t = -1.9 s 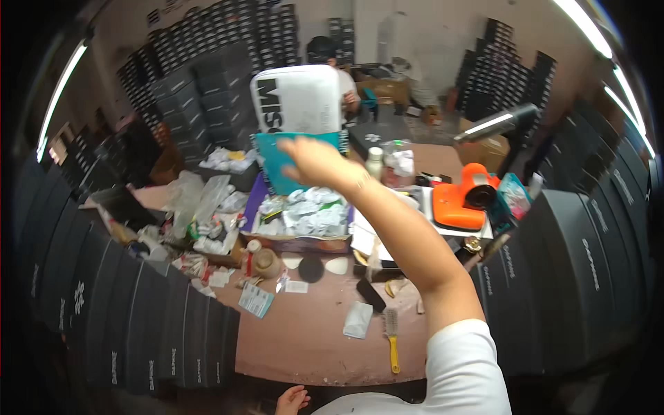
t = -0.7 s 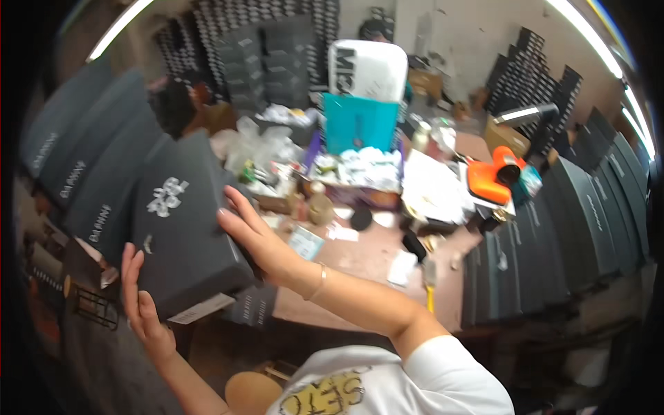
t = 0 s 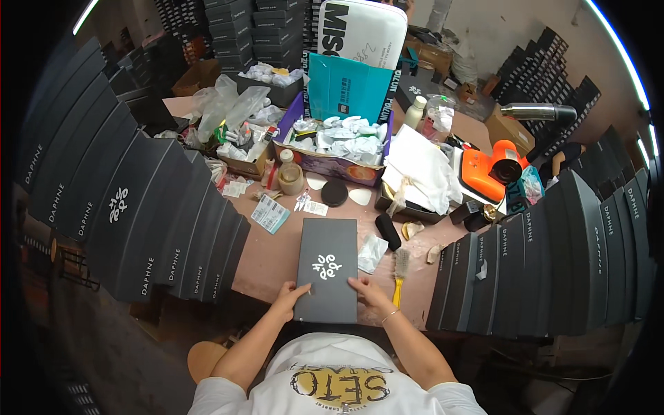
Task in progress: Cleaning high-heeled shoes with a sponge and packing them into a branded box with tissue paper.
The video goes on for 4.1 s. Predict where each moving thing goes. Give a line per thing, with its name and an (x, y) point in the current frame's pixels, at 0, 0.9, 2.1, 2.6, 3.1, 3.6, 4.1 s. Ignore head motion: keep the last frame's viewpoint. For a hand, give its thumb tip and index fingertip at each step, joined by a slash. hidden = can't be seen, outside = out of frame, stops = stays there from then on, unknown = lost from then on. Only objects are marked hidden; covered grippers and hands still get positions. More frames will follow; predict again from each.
dark grey shoebox lid: (328, 269) (259, 250) stops
dark grey shoebox base: (328, 285) (333, 256) stops
cream high-heeled shoe: hidden (339, 277) (298, 268) (328, 272) (278, 257) (262, 238) (262, 238)
cream high-heeled shoe: hidden (306, 215) (306, 215) (306, 215) (306, 215) (318, 212) (313, 253)
left hand: (310, 286)/(303, 285) (315, 261)/(318, 260) (296, 256)/(307, 255) (325, 260)/(324, 257) (282, 262)/(281, 248) (326, 309)/(325, 305) (318, 266)/(314, 252)
right hand: (350, 280)/(351, 283) (336, 293)/(343, 297) (369, 228)/(370, 221) (328, 259)/(331, 250) (329, 248)/(328, 223) (341, 224)/(343, 226) (316, 260)/(329, 226)

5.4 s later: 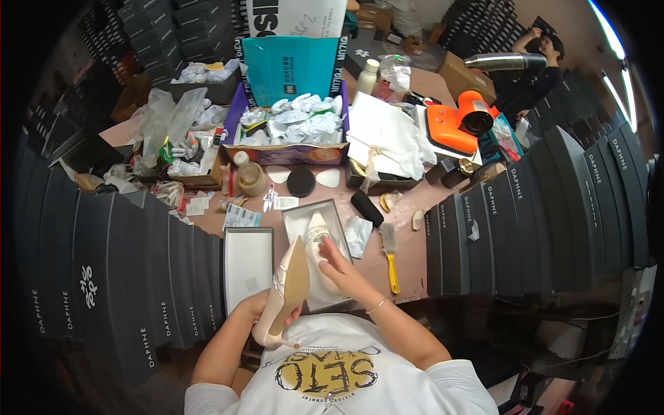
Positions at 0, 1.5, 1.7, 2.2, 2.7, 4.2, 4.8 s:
cream high-heeled shoe: (285, 294) (287, 289) (292, 285) (290, 285) (294, 288) (267, 296) (276, 300)
yellow and white sponge: (390, 200) (383, 200) (346, 227) (326, 249) (334, 250) (267, 139) (310, 161)
clear bottle with white cap: (243, 169) (243, 169) (243, 169) (243, 169) (243, 169) (253, 161) (270, 166)
left hand: (296, 297)/(302, 304) (284, 259)/(306, 254) (287, 257)/(313, 249) (279, 258)/(312, 249) (290, 255)/(320, 251) (253, 268)/(273, 262) (265, 271)/(286, 265)
right hand: (319, 268)/(323, 243) (387, 210)/(388, 204) (353, 235)/(351, 227) (338, 256)/(332, 248) (333, 263)/(335, 245) (273, 156)/(269, 134) (304, 162)/(308, 157)

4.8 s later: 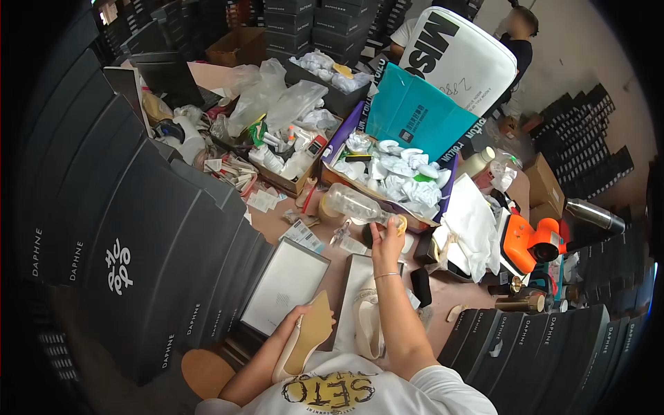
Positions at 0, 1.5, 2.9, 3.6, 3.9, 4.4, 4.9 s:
cream high-heeled shoe: (305, 337) (314, 333) (286, 288) stops
yellow and white sponge: (397, 224) (344, 289) (361, 330) (361, 327) (362, 329) (368, 326) (368, 330)
clear bottle with white cap: (355, 205) (333, 201) stops
left hand: (308, 308)/(327, 307) (317, 295)/(336, 295) outside unknown
right hand: (389, 218)/(392, 214) (334, 300)/(337, 296) (357, 325)/(357, 322) (357, 328)/(356, 324) (360, 328)/(359, 324) (365, 326)/(366, 325) (366, 330)/(369, 325)

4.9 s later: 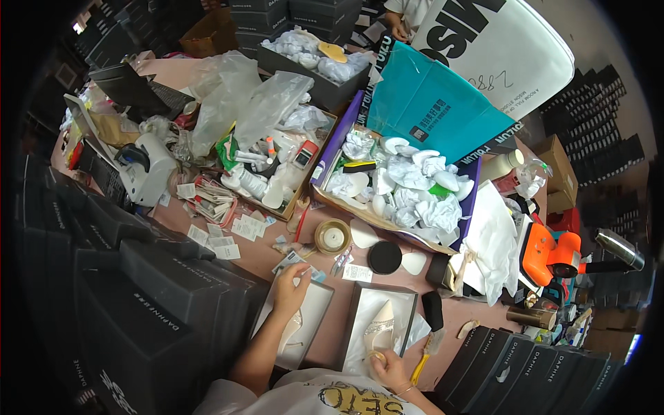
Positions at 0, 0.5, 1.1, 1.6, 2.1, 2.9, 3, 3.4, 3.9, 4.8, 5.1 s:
cream high-heeled shoe: (380, 333) (380, 333) (380, 333) (380, 333) (380, 333) (380, 333) (380, 333) (380, 333) (357, 342) (340, 394) (345, 395)
yellow and white sponge: (377, 358) (377, 358) (377, 357) (369, 361) (373, 359) (377, 359) (377, 360) (412, 352) (441, 357) (380, 380) (381, 372)
stack of white tissue paper: (491, 244) (491, 244) (491, 244) (478, 240) (496, 224) (494, 260) (484, 262) (493, 275) stops
left hand: (309, 273)/(306, 266) (307, 271)/(306, 266) (415, 315)/(422, 298) (467, 276)/(483, 261) (505, 224)/(499, 220) (476, 276)/(484, 272) (462, 290)/(474, 281) (376, 339)/(371, 321) (370, 343)/(374, 337) (364, 360)/(381, 356) (357, 366)/(378, 363)
right hand: (374, 359)/(377, 352) (374, 357)/(377, 350) (372, 360)/(375, 354) (366, 365)/(366, 358) (372, 363)/(369, 356) (374, 364)/(374, 357) (374, 364)/(373, 358) (415, 351)/(411, 350) (446, 357)/(441, 351) (368, 389)/(375, 388) (357, 400)/(365, 398)

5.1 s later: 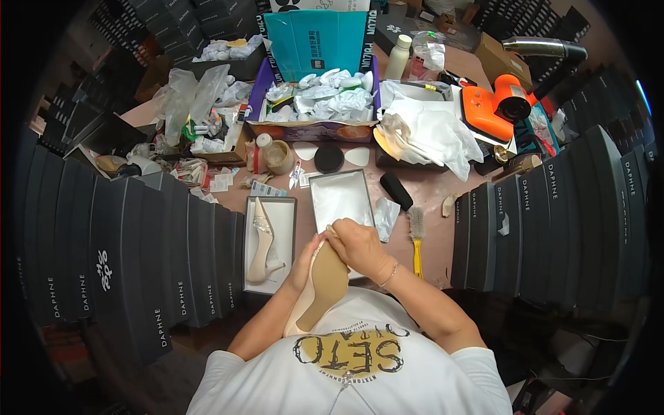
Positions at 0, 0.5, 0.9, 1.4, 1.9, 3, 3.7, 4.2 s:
cream high-heeled shoe: (321, 282) (315, 286) (315, 287) (319, 285) (318, 284) (317, 311) (283, 332) (288, 332)
yellow and white sponge: (332, 231) (316, 235) (329, 244) (329, 238) (322, 224) hidden hidden hidden
left hand: (314, 239)/(339, 238) (307, 241)/(331, 239) (308, 242)/(330, 234) (309, 238)/(332, 230) (301, 237)/(325, 231) (303, 255)/(322, 253) (261, 287)/(277, 282) (259, 288)/(277, 276)
right hand: (323, 273)/(331, 269) (309, 280)/(314, 275) (324, 266)/(333, 265) (327, 303)/(328, 299) (313, 256)/(318, 251) (333, 294)/(343, 290) (296, 332)/(294, 333) (273, 314)/(275, 313)

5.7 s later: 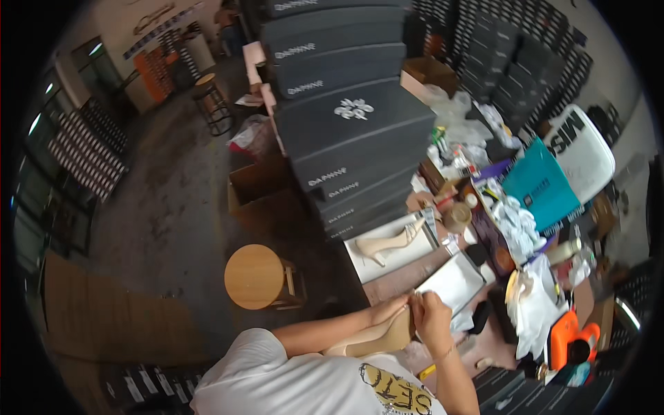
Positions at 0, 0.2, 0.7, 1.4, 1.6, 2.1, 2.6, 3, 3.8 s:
cream high-heeled shoe: (390, 242) (390, 242) (390, 242) (390, 242) (390, 242) (390, 242) (390, 242) (388, 236) (394, 305)
cream high-heeled shoe: (376, 336) (376, 325) (374, 306) (370, 303) (393, 297) (425, 291) (462, 258) (474, 284) (474, 284)
yellow and white sponge: (414, 299) (414, 297) (414, 292) (415, 287) (427, 286) (456, 283) (480, 280) (468, 281) (409, 300)
left hand: (406, 287)/(423, 298) (420, 280)/(435, 291) (424, 270)/(435, 284) (406, 274)/(420, 277) (402, 274)/(419, 285) (415, 267)/(426, 285) (443, 257)/(444, 244) (376, 251)/(381, 238) (420, 273)/(432, 287)
right hand: (402, 309)/(406, 309) (400, 321)/(408, 320) (408, 301)/(415, 303) (404, 300)/(408, 301) (401, 310)/(405, 306) (416, 284)/(423, 287) (489, 276)/(480, 277) (477, 277)/(469, 279) (417, 295)/(425, 298)

